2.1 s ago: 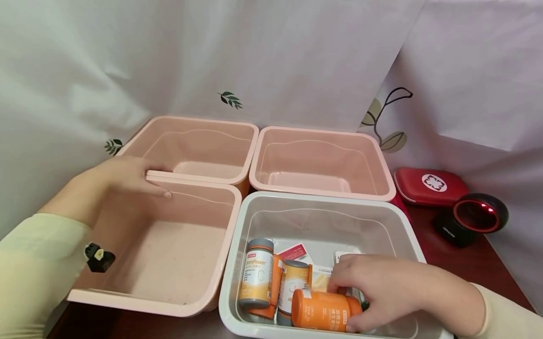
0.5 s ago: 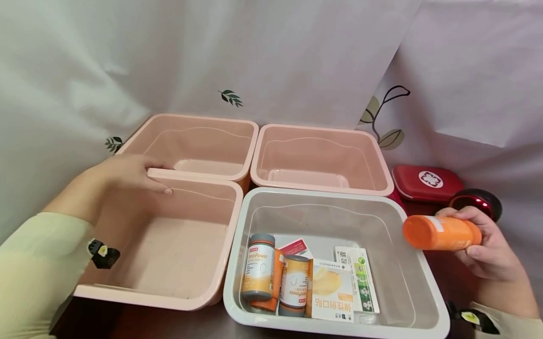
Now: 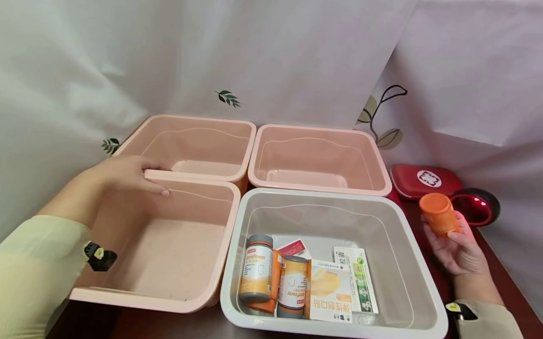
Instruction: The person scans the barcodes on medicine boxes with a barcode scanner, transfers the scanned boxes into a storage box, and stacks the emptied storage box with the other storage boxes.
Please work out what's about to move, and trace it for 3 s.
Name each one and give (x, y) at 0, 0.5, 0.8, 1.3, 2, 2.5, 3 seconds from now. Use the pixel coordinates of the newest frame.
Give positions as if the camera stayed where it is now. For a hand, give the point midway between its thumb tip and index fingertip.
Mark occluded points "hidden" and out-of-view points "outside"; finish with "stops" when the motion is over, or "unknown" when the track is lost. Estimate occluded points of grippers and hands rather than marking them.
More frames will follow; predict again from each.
orange pill bottle: (440, 214) (454, 223) (445, 225) (459, 226) (446, 222) (430, 214) (451, 221)
right hand: (449, 221) (465, 220) (459, 223) (465, 226) (457, 223) (450, 216) (460, 221)

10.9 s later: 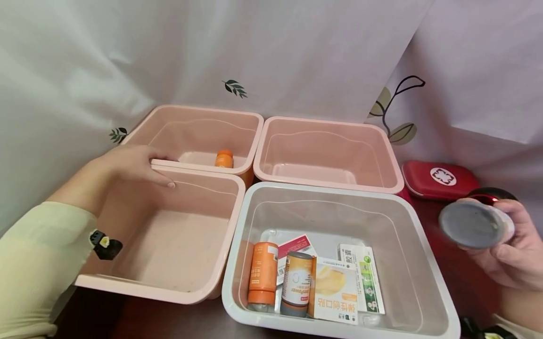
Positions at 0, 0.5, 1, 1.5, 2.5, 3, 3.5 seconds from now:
white and yellow bottle with gray cap: (476, 224) (455, 224) (451, 229) (457, 229) (468, 230) (468, 224) (465, 215)
right hand: (496, 232) (460, 227) (449, 231) (469, 232) (465, 233) (460, 232) (456, 220)

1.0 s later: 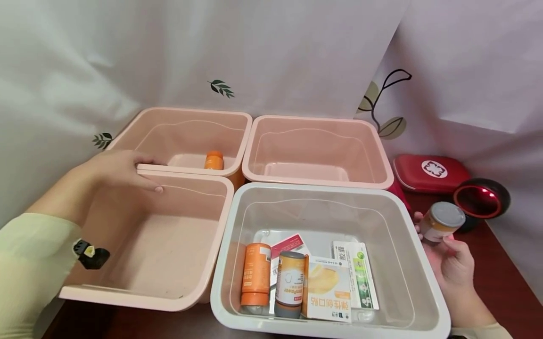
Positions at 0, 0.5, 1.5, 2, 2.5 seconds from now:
white and yellow bottle with gray cap: (441, 222) (448, 222) (458, 223) (458, 217) (454, 208)
right hand: (439, 225) (459, 224) (456, 226) (451, 225) (446, 214)

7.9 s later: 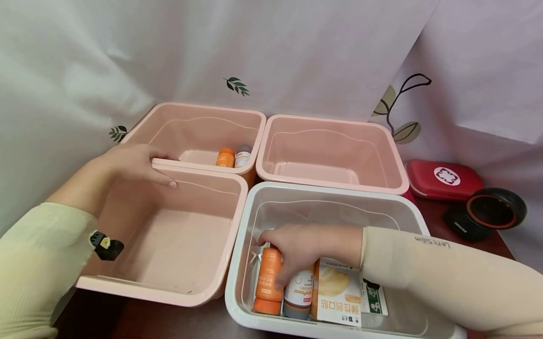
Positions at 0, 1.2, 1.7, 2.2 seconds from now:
right hand: (263, 269) (264, 263) (268, 267) (274, 265)

